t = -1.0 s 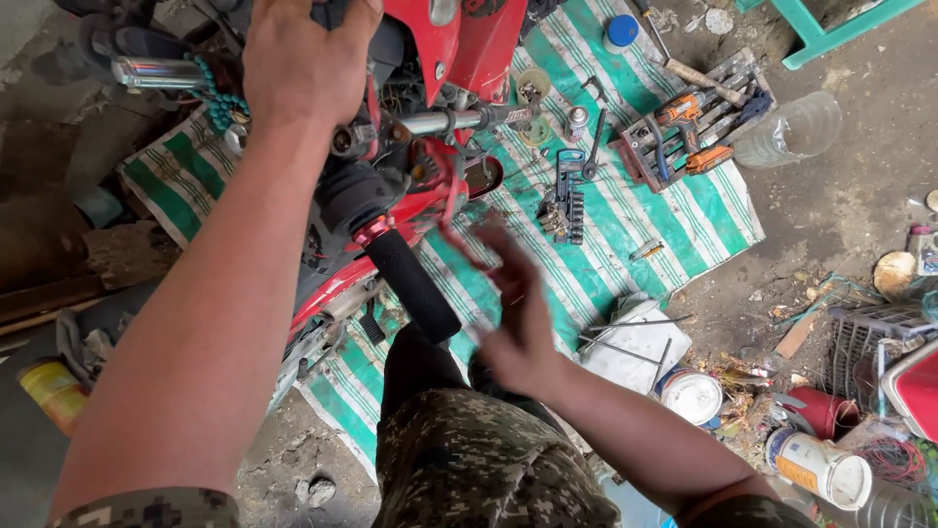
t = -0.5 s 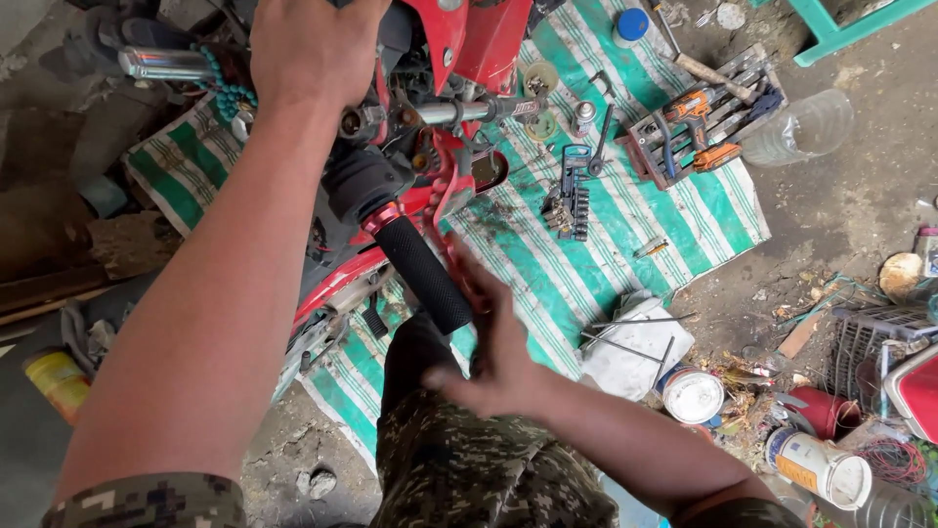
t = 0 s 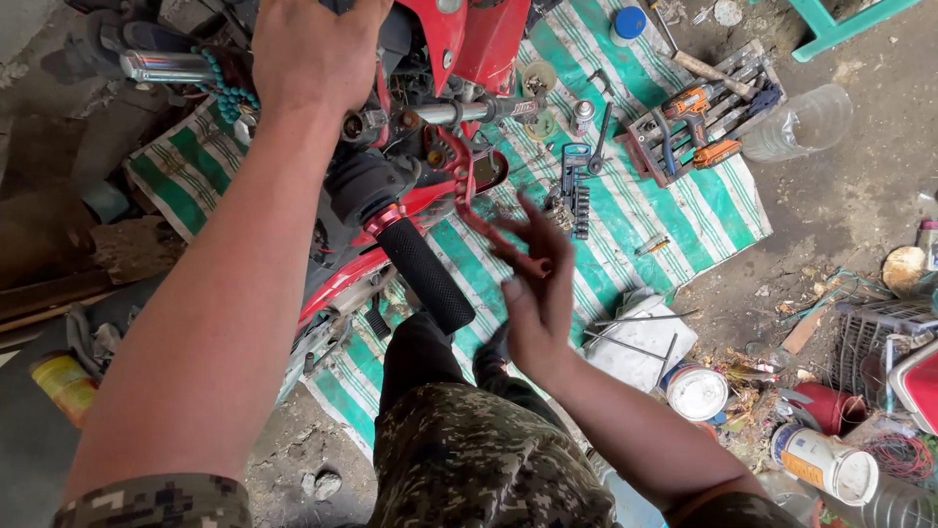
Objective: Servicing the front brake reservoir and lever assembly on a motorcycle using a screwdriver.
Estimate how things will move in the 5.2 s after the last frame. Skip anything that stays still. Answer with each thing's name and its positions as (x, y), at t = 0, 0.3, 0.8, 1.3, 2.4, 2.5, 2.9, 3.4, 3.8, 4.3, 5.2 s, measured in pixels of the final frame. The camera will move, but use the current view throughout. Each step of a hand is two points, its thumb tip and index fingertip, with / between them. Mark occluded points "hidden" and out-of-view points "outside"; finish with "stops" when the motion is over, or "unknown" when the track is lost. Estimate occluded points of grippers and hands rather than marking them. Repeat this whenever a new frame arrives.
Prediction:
red brake lever: (469, 216) (433, 233) (438, 236) (470, 220) (468, 217) (450, 224) (469, 213) (428, 242) (440, 236) (441, 239) (478, 63)
motorcycle handlebar with black grip: (374, 205) (374, 205) (374, 205) (374, 205) (374, 205) (374, 205) (374, 205) (374, 205) (374, 205) (374, 205) (366, 97)
left hand: outside outside outside outside outside outside (371, 1)/outside outside outside outside outside
right hand: (466, 329)/(491, 255) (476, 356)/(490, 269) (451, 358)/(485, 255) (474, 337)/(499, 248) (459, 335)/(487, 248) (457, 341)/(500, 245) (469, 322)/(515, 235) (460, 359)/(485, 281) (459, 363)/(487, 253) (460, 352)/(486, 264) (567, 106)/(540, 97)

